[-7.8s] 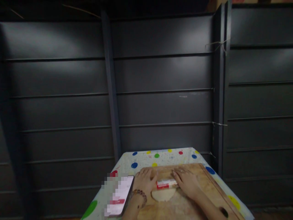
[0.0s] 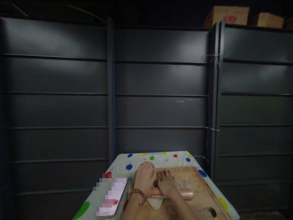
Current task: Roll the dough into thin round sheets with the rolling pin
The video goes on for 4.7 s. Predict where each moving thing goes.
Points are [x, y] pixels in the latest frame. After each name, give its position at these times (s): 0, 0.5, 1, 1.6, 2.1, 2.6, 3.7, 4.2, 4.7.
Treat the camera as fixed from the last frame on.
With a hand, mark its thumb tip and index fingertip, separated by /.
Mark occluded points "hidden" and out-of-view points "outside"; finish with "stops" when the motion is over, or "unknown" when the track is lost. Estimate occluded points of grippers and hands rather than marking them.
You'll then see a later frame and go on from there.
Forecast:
wooden rolling pin with red label: [166, 193] [168, 202] [166, 203] [167, 197] [165, 202] [163, 208] [182, 176] stops
flat round piece of dough: [156, 198] [156, 198] [156, 198] [156, 198] [156, 198] [156, 198] [160, 189] stops
right hand: [159, 178]/[158, 173] [159, 186]/[157, 179] [157, 191]/[154, 183] [159, 180]/[156, 176] [156, 191]/[154, 180] [149, 201]/[148, 189] [184, 177]/[182, 173] stops

